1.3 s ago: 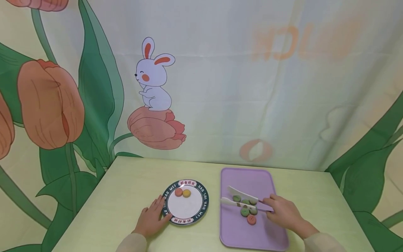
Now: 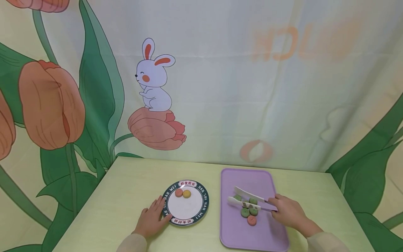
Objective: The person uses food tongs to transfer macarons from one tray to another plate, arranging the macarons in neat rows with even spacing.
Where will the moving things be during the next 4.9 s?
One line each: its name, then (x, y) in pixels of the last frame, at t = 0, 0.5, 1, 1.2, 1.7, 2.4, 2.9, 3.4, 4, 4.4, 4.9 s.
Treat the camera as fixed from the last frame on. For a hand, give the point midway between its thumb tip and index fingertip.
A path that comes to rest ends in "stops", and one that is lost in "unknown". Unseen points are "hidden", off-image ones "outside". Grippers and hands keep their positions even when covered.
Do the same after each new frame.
white food tongs: (253, 202) (253, 202) (253, 203) (253, 203) (253, 203) (247, 199) (242, 199) (237, 198) (228, 197) (223, 195) (219, 195)
green macaron: (237, 198) (237, 198) (237, 198) (237, 198) (236, 197) (230, 194) (225, 194) (219, 193) (211, 193) (206, 192) (202, 192)
right hand: (259, 198) (259, 199) (260, 200) (260, 200) (259, 200) (253, 196) (247, 195) (242, 194) (234, 193) (231, 192) (227, 191)

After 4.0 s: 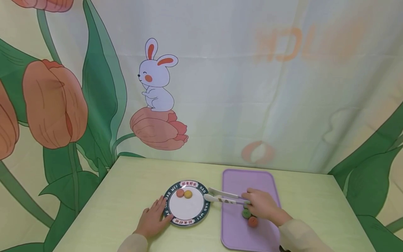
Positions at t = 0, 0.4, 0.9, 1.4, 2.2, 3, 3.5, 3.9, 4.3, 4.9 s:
white food tongs: (229, 198) (225, 196) (220, 196) (218, 196) (215, 196) (212, 196) (213, 195) (214, 197) (216, 199) (221, 202)
green macaron: (212, 194) (208, 193) (203, 192) (200, 193) (198, 192) (195, 194) stops
right hand: (236, 194) (233, 193) (228, 192) (225, 191) (222, 190) (219, 190) (221, 191) (222, 192) (224, 193) (230, 196)

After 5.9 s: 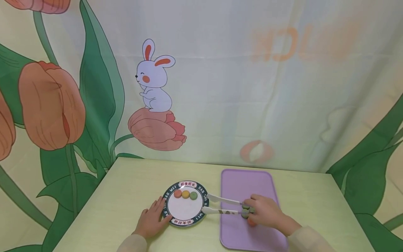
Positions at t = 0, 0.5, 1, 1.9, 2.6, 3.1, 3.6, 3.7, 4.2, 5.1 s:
white food tongs: (229, 206) (233, 210) (238, 213) (251, 216) (262, 220) (268, 221) (272, 223) stops
right hand: (237, 200) (239, 204) (247, 207) (259, 210) (268, 215) (273, 218) (277, 220) (277, 220) stops

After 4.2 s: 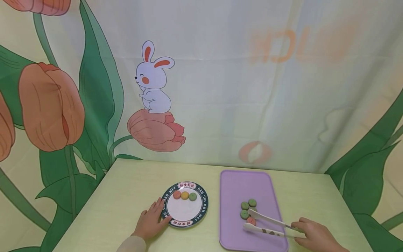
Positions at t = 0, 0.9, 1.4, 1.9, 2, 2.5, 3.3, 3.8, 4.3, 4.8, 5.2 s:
white food tongs: (273, 225) (274, 225) (274, 224) (275, 218) (275, 218) (271, 213) (262, 206) (255, 203) (247, 201) (240, 200) (234, 199)
pink macaron: (251, 221) (251, 220) (251, 219) (252, 212) (252, 211) (248, 206) (239, 200) (233, 198) (226, 196) (220, 196) (215, 196)
right hand: (278, 222) (278, 223) (278, 222) (278, 216) (278, 215) (275, 210) (265, 202) (260, 199) (253, 197) (246, 195) (241, 195)

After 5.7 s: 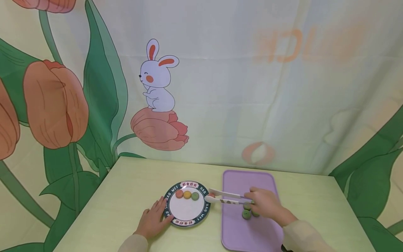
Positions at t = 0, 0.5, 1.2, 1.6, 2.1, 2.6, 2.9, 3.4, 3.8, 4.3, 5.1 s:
white food tongs: (230, 198) (226, 197) (221, 197) (220, 197) (220, 197) (220, 196) (224, 196) (229, 199) (232, 200) (237, 202) (246, 208)
pink macaron: (212, 196) (208, 196) (204, 196) stops
right hand: (237, 195) (234, 193) (229, 191) (228, 191) (228, 191) (230, 190) (232, 191) (237, 194) (240, 196) (245, 197) (251, 203)

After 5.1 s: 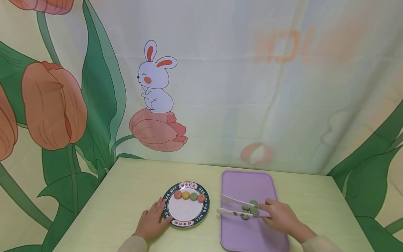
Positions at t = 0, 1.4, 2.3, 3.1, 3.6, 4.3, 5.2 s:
white food tongs: (244, 209) (255, 216) (262, 219) (265, 220) (266, 220) (267, 219) (262, 212)
green macaron: (245, 216) (245, 216) (245, 216) (245, 216) (246, 214) (246, 212) (241, 206)
right hand: (250, 203) (262, 212) (268, 214) (270, 216) (271, 216) (271, 216) (266, 210)

